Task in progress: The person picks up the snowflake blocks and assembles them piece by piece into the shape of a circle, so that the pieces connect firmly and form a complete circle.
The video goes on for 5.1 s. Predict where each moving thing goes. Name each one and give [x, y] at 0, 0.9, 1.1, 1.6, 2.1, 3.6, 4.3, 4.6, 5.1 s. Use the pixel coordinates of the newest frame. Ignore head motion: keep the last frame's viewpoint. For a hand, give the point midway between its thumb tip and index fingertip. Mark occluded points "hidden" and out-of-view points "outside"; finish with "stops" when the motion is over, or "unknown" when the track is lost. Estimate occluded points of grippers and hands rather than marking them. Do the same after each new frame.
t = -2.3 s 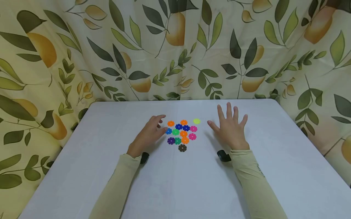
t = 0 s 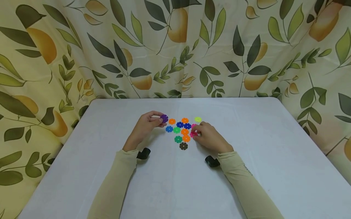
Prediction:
purple snowflake block: [164, 119] [169, 121] [171, 123] [173, 124] [176, 127] [182, 130] [179, 131] [178, 133] [173, 129]
pink snowflake block: [193, 134] [194, 133] [195, 134] [200, 130] [198, 125] [186, 131] [184, 130] [182, 132] [177, 125]
left hand: [169, 118] [175, 120] [176, 122] [179, 125] [183, 127] [190, 132] [186, 128] [187, 129] [181, 124]
right hand: [198, 136] [200, 134] [201, 135] [206, 130] [206, 123] [193, 128] [193, 127] [191, 128] [190, 134]

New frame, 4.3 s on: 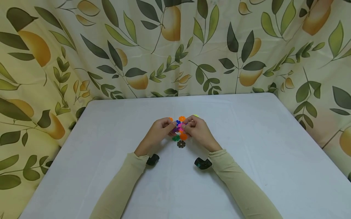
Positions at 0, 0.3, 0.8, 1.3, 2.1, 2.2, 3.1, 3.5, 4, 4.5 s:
purple snowflake block: [176, 129] [174, 131] [169, 128] [168, 128] [170, 130] [170, 130] [171, 132] stops
pink snowflake block: [180, 128] [179, 130] [173, 123] [172, 122] [173, 126] [174, 126] [176, 129] stops
orange snowflake block: [184, 136] [184, 136] [184, 136] [183, 136] [184, 136] [184, 135] [183, 128] stops
left hand: [182, 126] [183, 127] [177, 122] [176, 121] [178, 123] [178, 123] [181, 126] [182, 126] stops
right hand: [189, 125] [187, 126] [187, 132] [190, 136] [191, 136] [192, 135] [190, 129] stops

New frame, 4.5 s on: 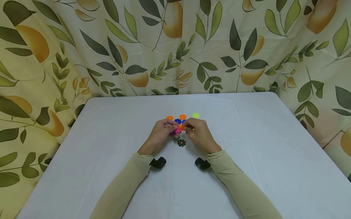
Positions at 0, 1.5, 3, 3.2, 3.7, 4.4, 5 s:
purple snowflake block: [173, 133] [169, 130] [175, 139] [174, 138] [163, 135] [162, 139] [171, 145]
pink snowflake block: [178, 130] [170, 125] [179, 135] [178, 134] [163, 129] [162, 133] [169, 138]
orange snowflake block: [182, 128] [175, 121] [182, 130] [182, 129] [165, 124] [165, 128] [171, 132]
brown snowflake block: [182, 142] [186, 139] [186, 127] [184, 127] [169, 119] [169, 123] [174, 127]
dark green snowflake block: [176, 136] [176, 136] [176, 136] [176, 136] [176, 136] [180, 135] [188, 128]
left hand: [184, 126] [178, 119] [190, 130] [189, 129] [175, 120] [174, 122] [179, 127]
right hand: [190, 128] [193, 138] [195, 125] [192, 125] [188, 126] [186, 136] [195, 127]

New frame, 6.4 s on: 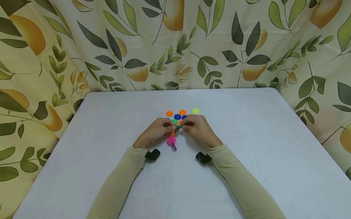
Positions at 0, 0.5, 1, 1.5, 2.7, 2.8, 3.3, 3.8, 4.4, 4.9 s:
orange snowflake block: [173, 134] [172, 133] [169, 131] [167, 131] [167, 135] [167, 135] [166, 135] [166, 136] stops
brown snowflake block: [177, 130] [176, 128] [170, 126] [168, 126] [168, 132] [168, 132] hidden hidden hidden [166, 134]
dark green snowflake block: [180, 127] [179, 125] [172, 122] [169, 123] [170, 127] [170, 127] [172, 127] [172, 128] [170, 129] [168, 128]
orange snowflake block: [180, 122] [180, 122] [180, 122] [180, 122] [185, 121] [184, 121] [180, 123] [178, 125] [175, 124] [173, 123]
left hand: [182, 128] [181, 128] [176, 126] [175, 123] [178, 129] [178, 129] [179, 128] [179, 129] [179, 128] [176, 126]
right hand: [188, 127] [188, 125] [196, 109] [196, 118] [194, 120] [192, 119] [188, 121] [186, 123] [183, 121] [197, 118]

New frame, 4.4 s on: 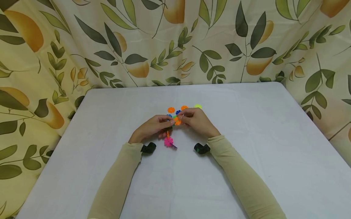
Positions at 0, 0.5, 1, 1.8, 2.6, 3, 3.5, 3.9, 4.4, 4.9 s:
purple snowflake block: [174, 147] [175, 147] [177, 148] [178, 148] [178, 149] [181, 149] [183, 148] stops
pink snowflake block: [169, 142] [169, 143] [170, 145] [171, 145] [171, 146] [173, 147] stops
orange snowflake block: [168, 135] [167, 136] [168, 138] [168, 138] [169, 140] [170, 140] stops
dark green snowflake block: [172, 126] [170, 125] [168, 127] [169, 128] [168, 129] stops
orange snowflake block: [177, 121] [174, 121] [173, 122] [173, 123] [172, 124] [170, 125] stops
pink snowflake block: hidden [195, 114] [198, 116] [183, 120] [176, 122] [173, 121] stops
right hand: [185, 117] [199, 115] [204, 115] [191, 120] [184, 123] [186, 116] [197, 113] [194, 115] [197, 114] [187, 116]

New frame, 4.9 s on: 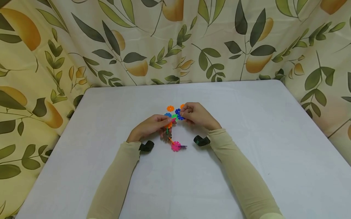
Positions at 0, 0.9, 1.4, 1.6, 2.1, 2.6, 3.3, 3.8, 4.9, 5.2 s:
brown snowflake block: [167, 136] [165, 139] [164, 140] [161, 140] [162, 142] [162, 142] stops
dark green snowflake block: [167, 131] [165, 133] [164, 134] [160, 135] [160, 136] stops
orange snowflake block: [169, 125] [168, 128] [164, 128] [160, 128] [159, 130] stops
pink snowflake block: [173, 122] [171, 124] [168, 123] [164, 123] stops
dark blue snowflake block: [181, 116] [175, 120] [173, 119] [168, 119] [168, 121] stops
left hand: [179, 123] [177, 126] [175, 123] [172, 122] stops
right hand: [187, 115] [181, 118] [180, 112] [180, 111] [182, 118] [189, 116] [183, 119] [181, 121] [189, 104] [189, 108]

